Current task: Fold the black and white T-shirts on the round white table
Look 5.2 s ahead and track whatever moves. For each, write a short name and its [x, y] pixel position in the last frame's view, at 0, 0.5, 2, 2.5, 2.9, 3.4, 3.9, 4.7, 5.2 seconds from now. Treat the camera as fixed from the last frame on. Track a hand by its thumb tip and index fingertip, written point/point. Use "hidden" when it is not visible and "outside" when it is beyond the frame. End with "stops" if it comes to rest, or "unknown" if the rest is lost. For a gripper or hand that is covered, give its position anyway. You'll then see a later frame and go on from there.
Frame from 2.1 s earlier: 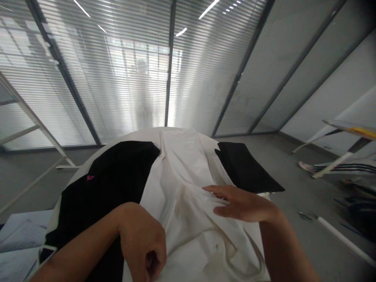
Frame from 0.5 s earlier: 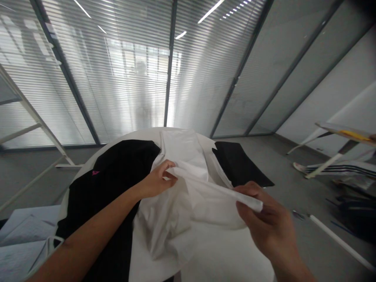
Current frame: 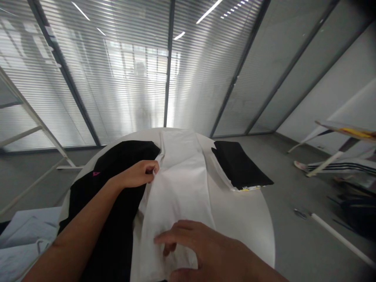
white T-shirt: [176, 200] [175, 200] [176, 190] [177, 189] [175, 189] [181, 185] [182, 186] [185, 186] [187, 188]
left hand: [154, 178]/[155, 178] [164, 174]/[157, 178] [158, 151]/[159, 145] [166, 162]/[159, 150] [167, 167]/[158, 148] [166, 168]/[173, 162] [180, 201]/[178, 186] [179, 238]/[174, 237] [168, 193]/[165, 203]
right hand: [177, 281]/[156, 249] [202, 218]/[202, 203] [209, 206]/[201, 189] [216, 234]/[207, 195] [200, 202]/[194, 185] [211, 196]/[207, 181] [213, 209]/[209, 190] [225, 201]/[223, 195] [226, 198]/[222, 190]

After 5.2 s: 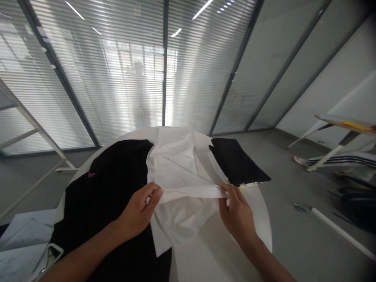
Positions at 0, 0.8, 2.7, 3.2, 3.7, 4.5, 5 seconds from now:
white T-shirt: [182, 186] [182, 189] [170, 199] [169, 192] [169, 188] [170, 186] [170, 184]
left hand: [161, 192]/[159, 202] [171, 251]/[169, 238] [154, 155]/[149, 160] [153, 159]/[149, 162] [156, 146]/[152, 153] [159, 146]/[154, 146] [161, 143]/[160, 141]
right hand: [222, 196]/[218, 187] [239, 221]/[217, 201] [197, 165]/[194, 165] [194, 163]/[192, 162] [192, 150]/[191, 150] [190, 147]/[189, 146] [190, 142]/[192, 144]

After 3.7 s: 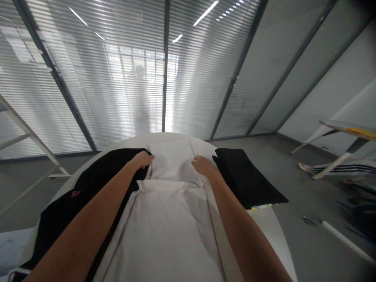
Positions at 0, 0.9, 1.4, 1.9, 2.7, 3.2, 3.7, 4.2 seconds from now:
white T-shirt: [167, 208] [169, 204] [169, 203] [168, 202] [169, 197] stops
left hand: [154, 157]/[149, 165] [157, 156]/[151, 156] [159, 153]/[158, 151] [159, 146]/[154, 146] [157, 144]/[157, 135] [155, 147]/[154, 134] unknown
right hand: [194, 162]/[193, 162] [191, 158]/[190, 157] [191, 153]/[193, 154] [193, 152]/[191, 146] [197, 143]/[200, 144] [192, 148]/[196, 143] [188, 151]/[189, 143] [192, 150]/[193, 144]

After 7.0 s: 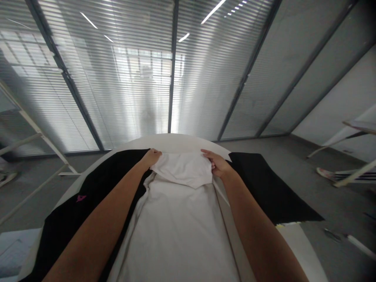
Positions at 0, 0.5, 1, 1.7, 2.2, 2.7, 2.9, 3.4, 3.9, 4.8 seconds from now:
white T-shirt: [177, 213] [177, 213] [179, 213] [178, 212] [177, 213] [177, 213] [176, 211] [176, 211] [176, 210] [175, 206]
left hand: [162, 154]/[159, 155] [163, 153]/[162, 149] [162, 152]/[161, 147] [161, 155]/[161, 148] [173, 162]/[174, 154] [162, 156]/[163, 153] [158, 151]/[160, 146] [159, 152]/[157, 149] [161, 154]/[158, 155] [159, 147]/[159, 145]
right hand: [203, 156]/[201, 151] [204, 156]/[203, 150] [204, 155]/[204, 150] [204, 163]/[202, 158] [188, 162]/[189, 153] [196, 160]/[200, 155] [197, 160]/[199, 154] [200, 159]/[204, 152] [201, 157]/[203, 160] [205, 148]/[204, 147]

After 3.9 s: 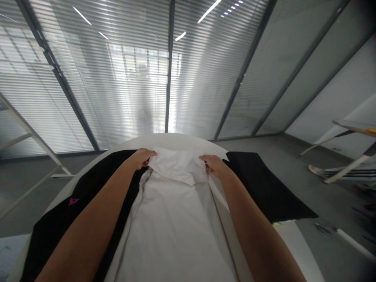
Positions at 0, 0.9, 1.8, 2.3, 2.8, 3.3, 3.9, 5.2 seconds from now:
white T-shirt: [174, 211] [172, 207] [176, 205] [176, 207] [175, 217] [174, 217] [175, 217] [174, 230]
left hand: [158, 154]/[155, 155] [156, 147]/[156, 145] [154, 146]/[153, 143] [151, 148]/[151, 142] [146, 160]/[148, 160] [154, 157]/[156, 159] [167, 160]/[164, 160] [156, 175]/[152, 165]
right hand: [198, 157]/[201, 159] [202, 147]/[201, 146] [206, 147]/[203, 148] [208, 152]/[207, 150] [210, 160]/[210, 163] [195, 161]/[194, 157] [196, 162]/[195, 163] [193, 181]/[198, 170]

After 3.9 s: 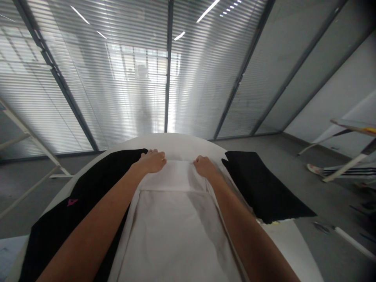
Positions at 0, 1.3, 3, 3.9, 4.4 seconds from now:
white T-shirt: [175, 216] [174, 229] [175, 234] [175, 229] [177, 212]
left hand: [166, 160]/[163, 160] [156, 175]/[151, 165] [150, 172]/[150, 169] [148, 172]/[147, 162] [147, 172]/[147, 157]
right hand: [195, 162]/[195, 163] [193, 181]/[198, 169] unknown

